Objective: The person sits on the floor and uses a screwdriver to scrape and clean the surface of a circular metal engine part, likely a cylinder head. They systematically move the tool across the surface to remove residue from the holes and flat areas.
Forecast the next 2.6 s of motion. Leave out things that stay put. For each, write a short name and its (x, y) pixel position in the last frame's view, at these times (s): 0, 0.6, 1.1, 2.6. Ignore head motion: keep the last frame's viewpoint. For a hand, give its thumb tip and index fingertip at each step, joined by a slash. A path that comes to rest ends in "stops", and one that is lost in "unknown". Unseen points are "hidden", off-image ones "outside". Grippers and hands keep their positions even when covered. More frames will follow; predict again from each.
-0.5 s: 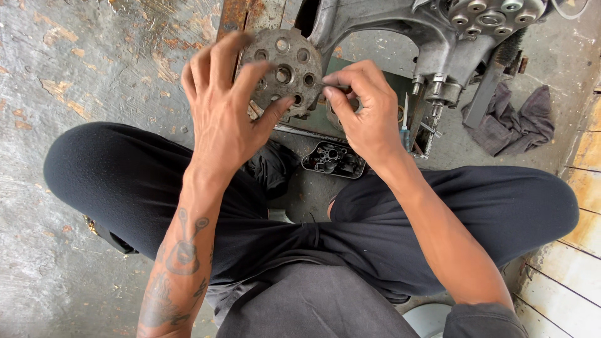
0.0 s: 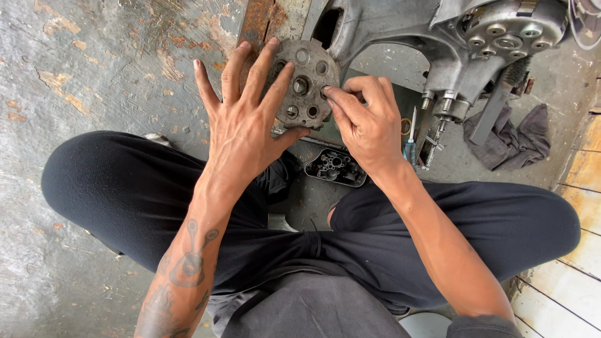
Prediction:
small thin metal scraping tool (screwdriver bit): (344, 92) (347, 96) (376, 88) (348, 89)
left hand: (303, 133)/(292, 66) (302, 129)/(292, 69) (323, 128)/(294, 63) (296, 110)/(282, 75)
right hand: (333, 93)/(329, 88) (357, 93)/(331, 94) (364, 94)/(367, 87) (338, 91)/(337, 93)

